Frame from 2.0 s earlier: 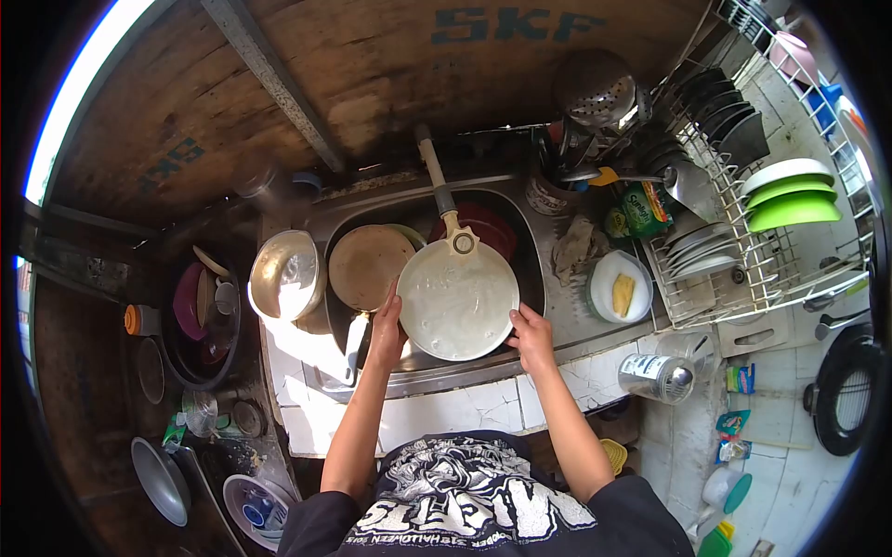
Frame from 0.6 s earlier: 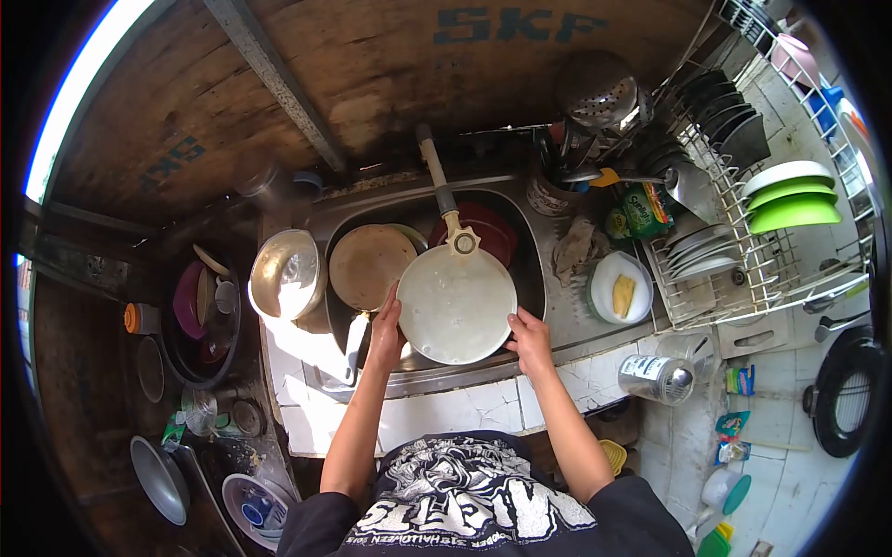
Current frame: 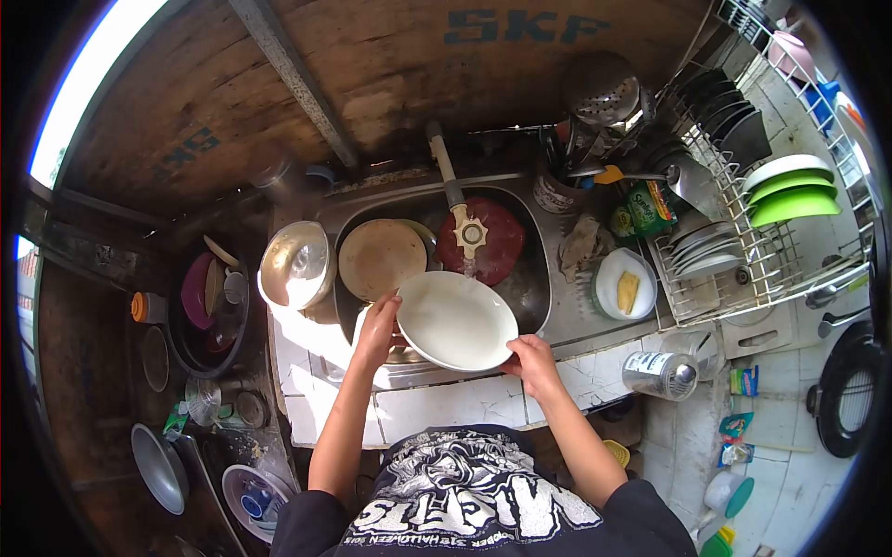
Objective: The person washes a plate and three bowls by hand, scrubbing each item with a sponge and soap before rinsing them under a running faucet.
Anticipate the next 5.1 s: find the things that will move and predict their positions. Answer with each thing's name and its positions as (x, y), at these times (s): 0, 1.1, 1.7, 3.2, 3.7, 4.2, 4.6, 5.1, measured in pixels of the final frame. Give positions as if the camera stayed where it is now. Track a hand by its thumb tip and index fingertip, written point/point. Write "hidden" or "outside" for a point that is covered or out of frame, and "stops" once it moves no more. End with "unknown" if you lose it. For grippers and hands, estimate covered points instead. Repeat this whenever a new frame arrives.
white plate: (456, 320) (471, 259) (378, 277) (542, 275) (518, 295) (425, 279) (422, 278) (510, 259)
left hand: (397, 300)/(402, 290) (428, 271)/(430, 266) (329, 283)/(327, 255) (492, 275)/(496, 279) (463, 269)/(477, 266) (371, 270)/(384, 269) (357, 275)/(374, 269) (449, 247)/(461, 241)
right hand: (508, 342)/(506, 343) (485, 311)/(467, 293) (455, 260)/(460, 260) (580, 292)/(577, 261) (558, 341)/(553, 322) (473, 259)/(480, 248) (471, 256)/(469, 252) (564, 240)/(556, 238)

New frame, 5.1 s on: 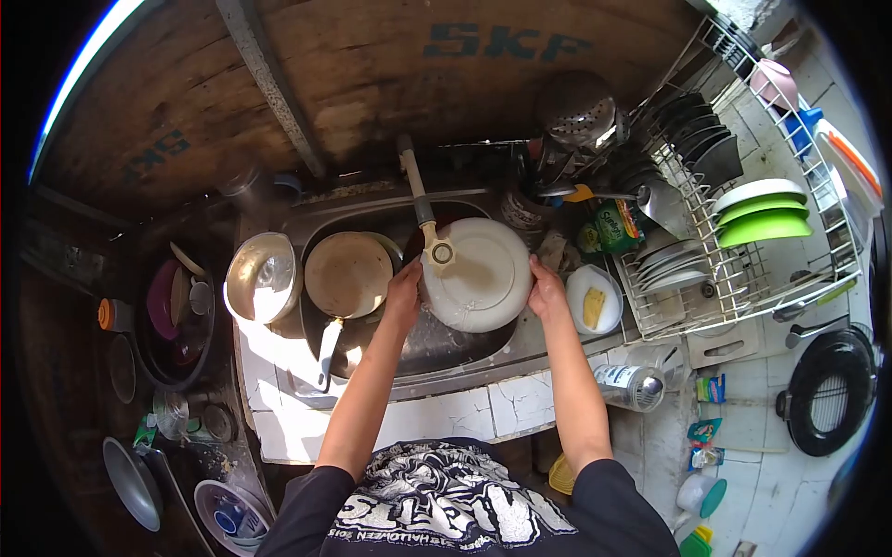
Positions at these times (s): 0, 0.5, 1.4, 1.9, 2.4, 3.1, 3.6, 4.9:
white plate: (477, 274) (491, 276) (687, 248) (746, 183) stops
red and black squarish bowl: (448, 254) (448, 254) (448, 254) (448, 254) (448, 254) (448, 254) (448, 254) (477, 287)
left hand: (417, 262)/(429, 256) (420, 296)/(420, 296) (396, 330)/(403, 322) (396, 329)/(404, 322) (393, 329)/(402, 324) (391, 341)/(396, 335) (358, 353)/(362, 346) (371, 360)/(376, 352)
right hand: (531, 257)/(523, 254) (546, 279)/(538, 274) (721, 321)/(735, 295) (790, 187)/(795, 185) (780, 182)/(775, 184) (537, 358)/(536, 357) (471, 293)/(474, 295) (518, 304)/(521, 284)

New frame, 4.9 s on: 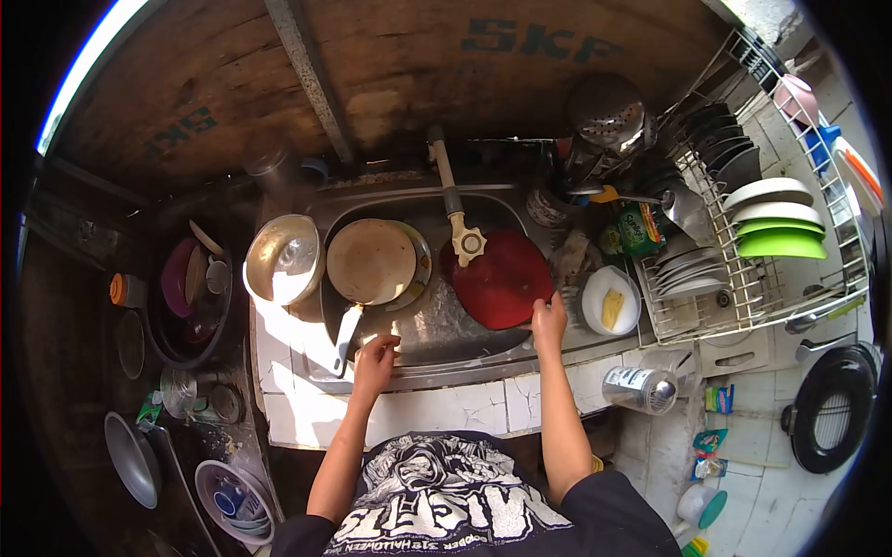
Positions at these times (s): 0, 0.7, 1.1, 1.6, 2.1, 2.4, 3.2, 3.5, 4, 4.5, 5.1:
red and black squarish bowl: (502, 280) (437, 297) (391, 286) (366, 296) (381, 307) (388, 317) (413, 324) (414, 322) (406, 311) (398, 314) (407, 317)
yellow sponge: (612, 309) (612, 309) (613, 296) (611, 298) (610, 300) (609, 301) (385, 310) (392, 303) (393, 319) (394, 336) (378, 316)
left hand: (390, 347)/(396, 340) (410, 309)/(397, 293) (361, 313)/(338, 265) (341, 334)/(312, 290) (348, 335)/(340, 306) (352, 338)/(354, 316) (366, 327)/(369, 308) (366, 327)/(371, 309) (369, 338)/(368, 298) (361, 338)/(356, 293) (363, 337)/(365, 295)
right hand: (540, 299)/(543, 281) (476, 317)/(477, 295) (596, 301)/(602, 291) (602, 297)/(614, 286) (616, 289)/(618, 294) (610, 285)/(603, 281) (401, 316)/(400, 311) (400, 308)/(402, 301) (419, 274)/(419, 265) (400, 333)/(399, 324) (416, 306)/(418, 302)

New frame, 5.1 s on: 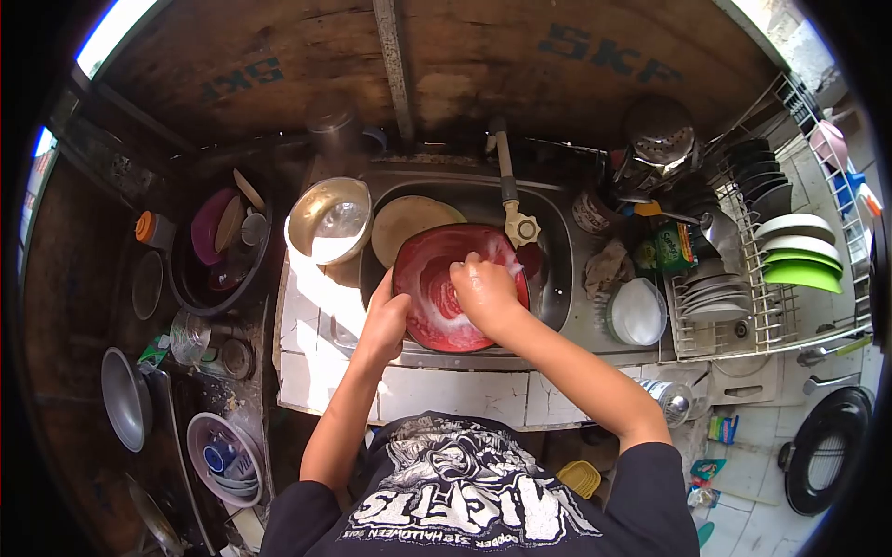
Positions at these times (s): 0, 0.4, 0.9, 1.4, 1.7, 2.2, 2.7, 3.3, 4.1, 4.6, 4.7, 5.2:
red and black squarish bowl: (459, 287) (463, 291) (460, 284) (449, 303) (455, 293) (449, 313) (454, 302) (451, 309) (430, 283) (469, 279) (469, 301) (452, 284)
yellow sponge: (426, 284) (419, 266) (415, 297) (467, 339) (439, 260) (430, 286) (413, 282) (442, 232) (497, 260) (473, 269) (487, 250) (475, 236)
left hand: (410, 301)/(418, 262) (410, 305)/(414, 257) (407, 269)/(409, 245) (399, 306)/(410, 296) (405, 305)/(417, 272) (399, 323)/(397, 285) (396, 293)/(395, 263) (389, 310)/(404, 262) (368, 286)/(353, 260) (473, 301)/(477, 281) (478, 317)/(481, 306) (446, 312)/(459, 283)
right hand: (464, 282)/(467, 278) (432, 265)/(431, 254) (423, 312)/(416, 277) (481, 354)/(475, 344) (449, 290)/(440, 276) (438, 307)/(430, 295) (413, 287)/(409, 273) (447, 272)/(445, 268) (481, 266)/(477, 250) (460, 281)/(470, 265) (472, 250)/(480, 244) (456, 241)/(463, 220)

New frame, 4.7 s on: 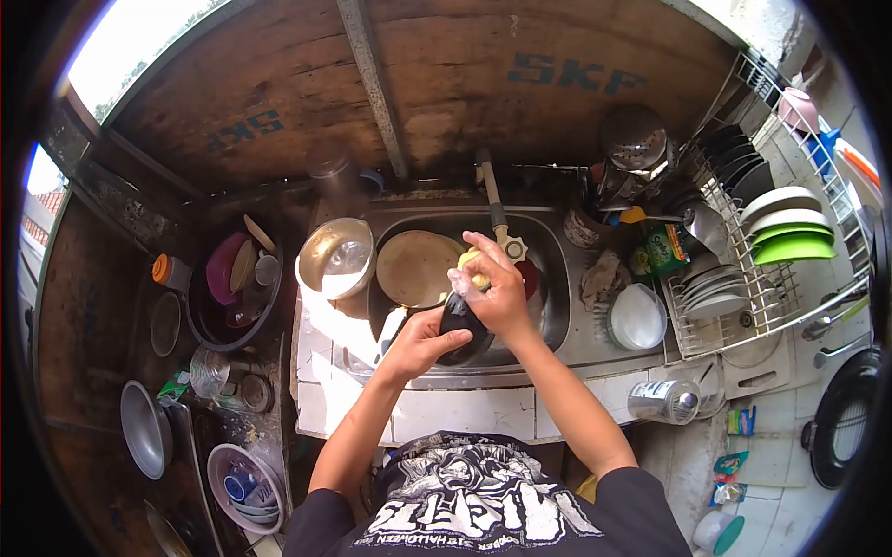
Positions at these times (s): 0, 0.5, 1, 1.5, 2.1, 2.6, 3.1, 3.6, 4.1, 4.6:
red and black squarish bowl: (461, 317) (443, 303) (431, 228) (438, 263) (409, 278) (418, 278) (421, 308) (419, 303) (425, 320) (487, 315)
yellow sponge: (472, 270) (460, 258) (465, 253) (434, 282) (447, 217) (457, 268) (444, 236) (438, 272) (581, 306) (608, 311)
left hand: (470, 331)/(474, 322) (440, 327)/(450, 302) (384, 211)/(404, 198) (381, 254)/(402, 240) (335, 278)/(361, 255) (351, 262)/(380, 245) (343, 287)/(374, 267) (360, 280)/(386, 262) (386, 301)/(403, 291) (450, 290)/(461, 285)
right hand: (460, 272)/(467, 265) (442, 263)/(447, 245) (463, 266)/(468, 231) (425, 305)/(419, 277) (446, 224)/(439, 203) (442, 301)/(438, 259) (441, 234)/(423, 225) (437, 283)/(428, 251) (576, 300)/(583, 295) (611, 292)/(617, 287)

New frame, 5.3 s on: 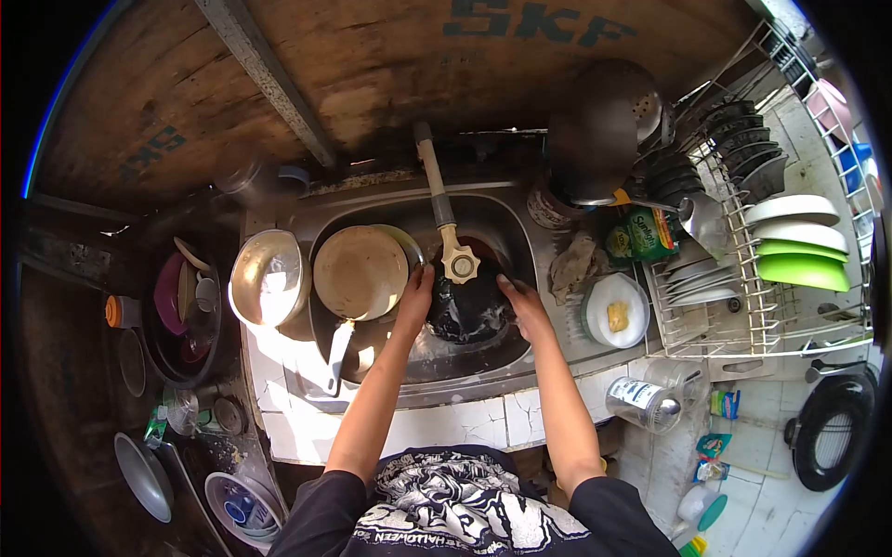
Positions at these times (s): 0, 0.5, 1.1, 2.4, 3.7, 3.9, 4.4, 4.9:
red and black squarish bowl: (467, 295) (438, 285) (410, 288) (387, 294) (491, 327) (489, 298) (498, 277) (466, 252)
left hand: (427, 267)/(429, 265) (429, 264)/(395, 248) (396, 266)/(369, 256) (346, 276)/(354, 267) (441, 304)/(455, 294) (437, 299)/(448, 280) (446, 275)/(459, 266) (424, 282)/(422, 243)
right hand: (501, 277)/(499, 279) (465, 264)/(475, 263) (424, 275)/(438, 257) (461, 243)/(444, 238) (512, 363)/(517, 348) (543, 321)/(549, 307) (532, 301)/(533, 284) (505, 271)/(501, 261)

